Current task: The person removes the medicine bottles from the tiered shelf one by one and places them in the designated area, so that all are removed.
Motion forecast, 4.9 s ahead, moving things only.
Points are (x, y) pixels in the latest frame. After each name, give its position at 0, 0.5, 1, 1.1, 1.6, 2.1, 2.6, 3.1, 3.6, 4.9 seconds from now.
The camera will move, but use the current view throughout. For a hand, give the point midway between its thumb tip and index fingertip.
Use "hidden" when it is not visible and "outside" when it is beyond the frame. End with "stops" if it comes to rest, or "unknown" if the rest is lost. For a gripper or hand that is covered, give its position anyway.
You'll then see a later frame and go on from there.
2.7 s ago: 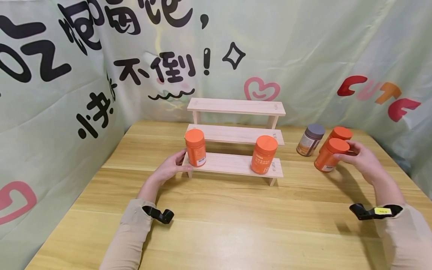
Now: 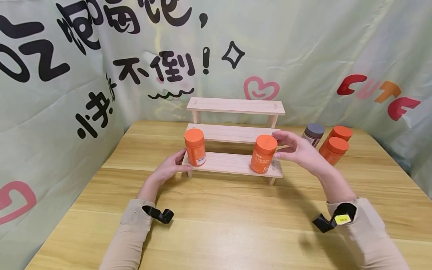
orange medicine bottle: (263, 154) (263, 154) (263, 155) (264, 156) (274, 154) (294, 152) (315, 155) (321, 163) (325, 170) (329, 170)
right hand: (277, 145) (270, 148) (269, 149) (270, 150) (281, 147) (301, 146) (325, 150) (330, 159) (335, 163) (344, 161)

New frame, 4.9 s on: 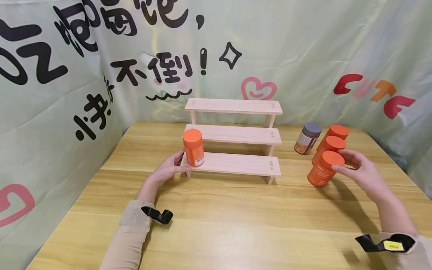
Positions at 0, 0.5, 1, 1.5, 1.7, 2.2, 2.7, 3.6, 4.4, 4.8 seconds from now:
orange medicine bottle: (194, 148) (194, 148) (194, 148) (194, 148) (194, 148) (194, 148) (194, 148) (193, 147) (198, 150) (203, 153)
right hand: (341, 159) (341, 143) (308, 131) (264, 128) (249, 130) (218, 134) (205, 141) (195, 143) (199, 146) (204, 148)

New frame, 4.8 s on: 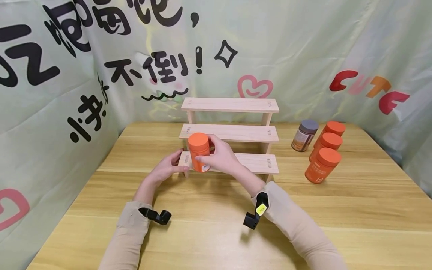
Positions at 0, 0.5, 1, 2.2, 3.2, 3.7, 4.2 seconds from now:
orange medicine bottle: (200, 152) (212, 158) (230, 160) (293, 143) (348, 129) (366, 134) (370, 145)
right hand: (201, 148) (214, 154) (232, 157) (299, 138) (359, 123) (378, 126) (382, 140)

